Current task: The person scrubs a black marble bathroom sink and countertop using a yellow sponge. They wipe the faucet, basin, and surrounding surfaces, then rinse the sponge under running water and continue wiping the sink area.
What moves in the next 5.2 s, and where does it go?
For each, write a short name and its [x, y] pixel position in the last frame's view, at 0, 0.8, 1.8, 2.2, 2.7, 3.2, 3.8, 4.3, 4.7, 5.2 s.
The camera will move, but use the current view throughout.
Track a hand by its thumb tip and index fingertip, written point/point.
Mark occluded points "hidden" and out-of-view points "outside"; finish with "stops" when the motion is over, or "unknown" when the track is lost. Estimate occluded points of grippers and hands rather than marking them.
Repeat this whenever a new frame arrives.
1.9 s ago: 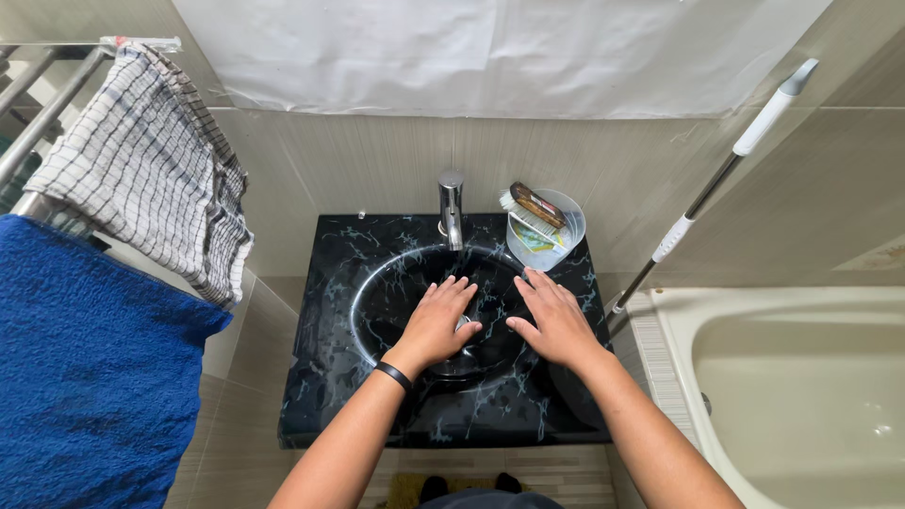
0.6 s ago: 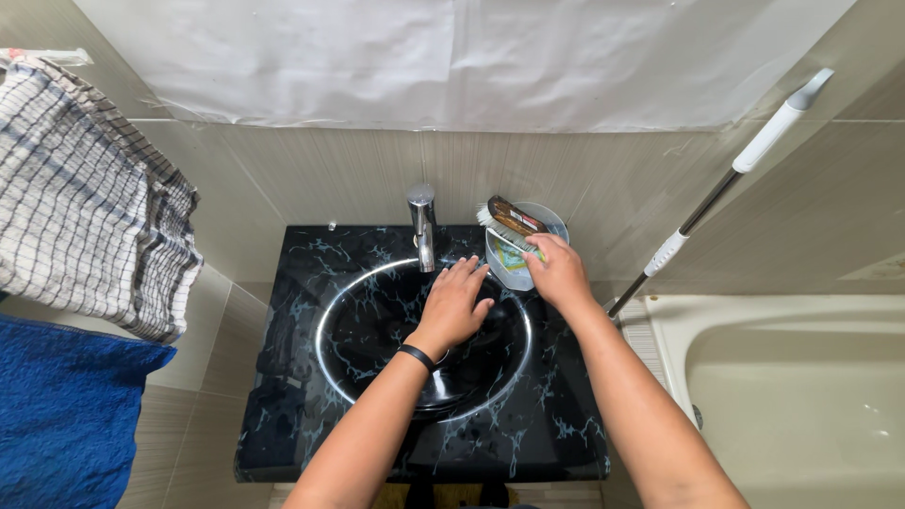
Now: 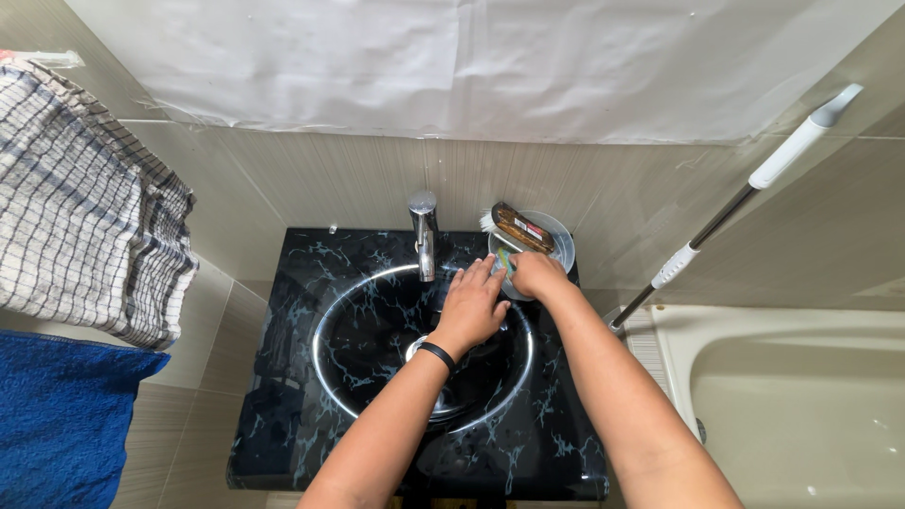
yellow and green sponge: [505, 262] [509, 258] [511, 273] [516, 245] [513, 265] [519, 241] [534, 263] [526, 259] [517, 258] [541, 255]
left hand: [506, 306]/[502, 268] [506, 306]/[503, 267] [507, 307]/[503, 267] [509, 306]/[503, 267] [507, 306]/[504, 266] [506, 310]/[502, 267] [516, 308]/[517, 265] [519, 313]/[518, 268] [518, 320]/[517, 270] [501, 320]/[498, 272]
right hand: [512, 276]/[510, 259] [514, 269]/[516, 254] [516, 283]/[516, 277] [524, 246]/[517, 242] [532, 274]/[512, 264] [519, 236]/[530, 234] [539, 273]/[546, 251] [533, 262]/[531, 263] [526, 259]/[516, 244] [541, 250]/[544, 249]

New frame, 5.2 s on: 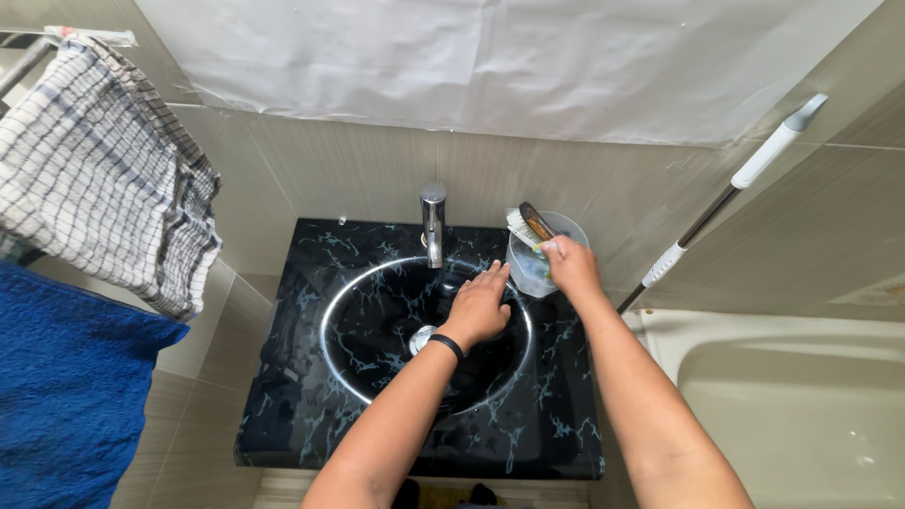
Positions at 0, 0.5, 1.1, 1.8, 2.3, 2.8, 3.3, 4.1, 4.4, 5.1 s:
yellow and green sponge: [544, 249] [493, 240] [432, 248] [424, 246] [424, 245] [427, 242] [424, 238] [436, 244] [421, 235] [439, 245]
left hand: [506, 309]/[504, 263] [451, 291]/[449, 263] [424, 285]/[416, 256] [428, 282]/[413, 242] [424, 277]/[416, 243] [422, 263]/[420, 235] [418, 261]/[419, 231] [428, 285]/[429, 251] [421, 278]/[417, 246] [424, 266]/[427, 241]
right hand: [545, 245]/[547, 244] [496, 245]/[498, 229] [443, 248]/[438, 232] [432, 237]/[450, 222] [439, 249]/[436, 231] [436, 243]/[437, 229] [427, 244]/[431, 222] [442, 253]/[436, 253] [428, 245]/[437, 225] [443, 244]/[440, 241]

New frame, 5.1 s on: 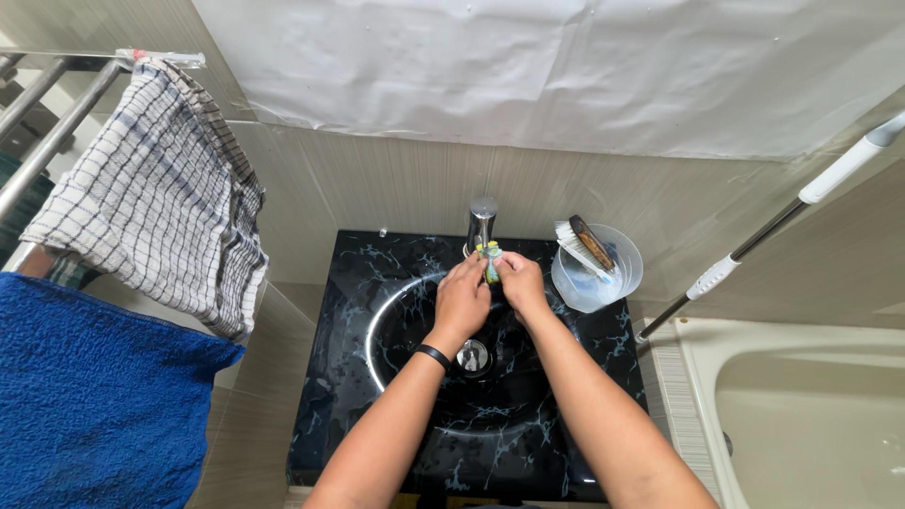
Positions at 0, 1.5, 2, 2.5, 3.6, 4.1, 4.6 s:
yellow and green sponge: [491, 260] [479, 199] [499, 216] [497, 207] [499, 241] stops
left hand: [483, 285]/[485, 259] [487, 269]/[483, 228] [486, 268]/[483, 224] [489, 270]/[486, 226] [491, 287]/[487, 249] stops
right hand: [496, 260]/[491, 256] [485, 192]/[481, 191] [503, 218]/[497, 213] [504, 214]/[497, 202] [513, 219]/[492, 219] [526, 219]/[497, 209] [519, 213]/[485, 213]

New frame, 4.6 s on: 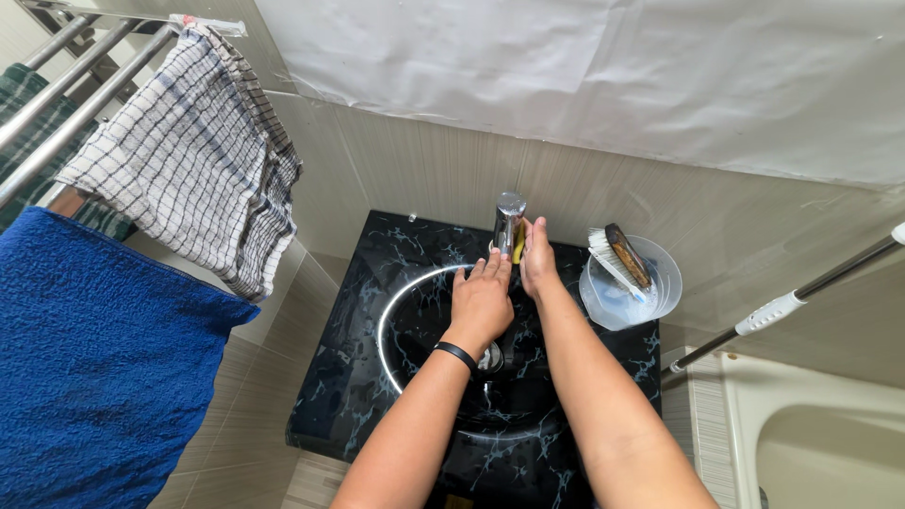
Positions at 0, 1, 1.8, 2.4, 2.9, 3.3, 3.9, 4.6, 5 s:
yellow and green sponge: [519, 243] [517, 229] [506, 257] [523, 210] [494, 204] [500, 205] [488, 214] [501, 231] [492, 233]
left hand: [503, 296]/[504, 256] [499, 291]/[502, 255] [496, 288]/[501, 253] [487, 288]/[497, 254] [482, 291]/[495, 254] [486, 293]/[495, 258] [478, 276]/[489, 258] [501, 246]/[495, 242] [480, 235]/[479, 234]
right hand: [542, 219]/[509, 214] [521, 227]/[516, 206] [511, 243]/[511, 236] [538, 193]/[535, 194] [504, 216]/[493, 189] [508, 228]/[495, 201] [483, 244]/[476, 221] [513, 245]/[516, 226] [525, 252]/[531, 233]

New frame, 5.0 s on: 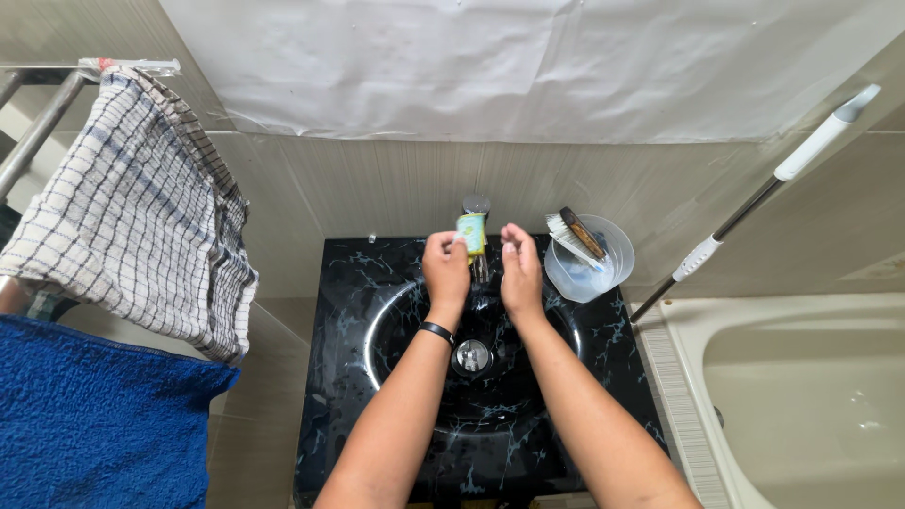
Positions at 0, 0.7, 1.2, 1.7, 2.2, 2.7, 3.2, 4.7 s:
yellow and green sponge: [471, 233] [463, 230] [459, 203] [458, 220] [454, 222] [456, 227] [454, 231] [468, 227]
left hand: [460, 238]/[457, 236] [460, 233]/[458, 232] [452, 201]/[454, 197] [452, 212]/[463, 209] [456, 226]/[461, 231] [457, 231]/[463, 227] [461, 246]/[463, 233] [474, 238]/[478, 231]
right hand: [509, 244]/[509, 226] [475, 275]/[477, 249] [473, 272]/[476, 245] [471, 273]/[476, 241] [472, 274]/[475, 241] [474, 273]/[476, 240] [474, 274]/[473, 239] [506, 274]/[495, 257]

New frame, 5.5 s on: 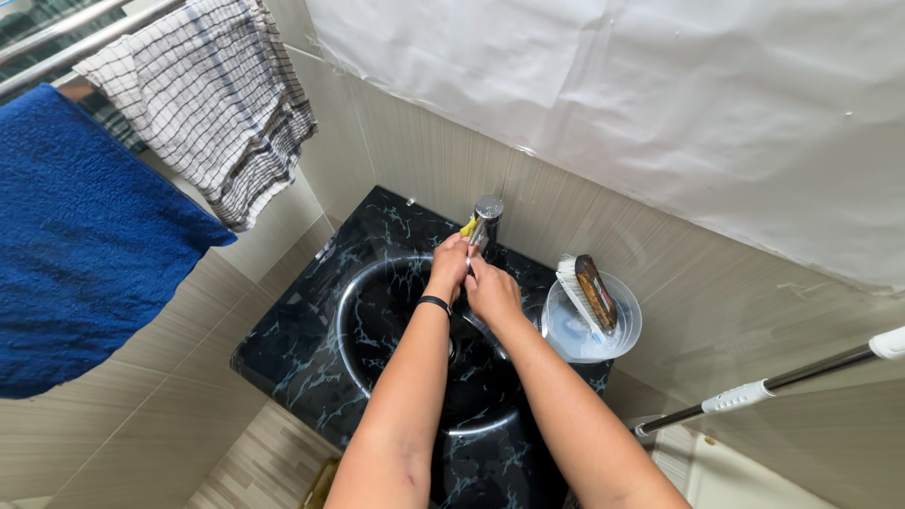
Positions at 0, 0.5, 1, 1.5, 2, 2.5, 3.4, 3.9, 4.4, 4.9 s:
yellow and green sponge: [468, 228] [470, 227] [467, 223] [466, 215] [470, 206] [470, 195] [462, 225] [441, 240] [431, 229] [444, 223]
left hand: [467, 238]/[475, 237] [467, 238]/[475, 235] [464, 234]/[474, 237] [461, 227]/[472, 224] [464, 217]/[475, 207] [462, 207]/[474, 193] [449, 237]/[463, 228] [426, 258]/[441, 242] [396, 267]/[414, 241] [407, 252]/[428, 233]
right hand: [466, 278]/[467, 257] [467, 276]/[470, 261] [458, 271]/[466, 242] [448, 266]/[461, 238] [446, 271]/[461, 244] [449, 270]/[462, 241] [446, 265]/[459, 235] [440, 260]/[456, 231] [404, 269]/[423, 232] [425, 251]/[444, 227]

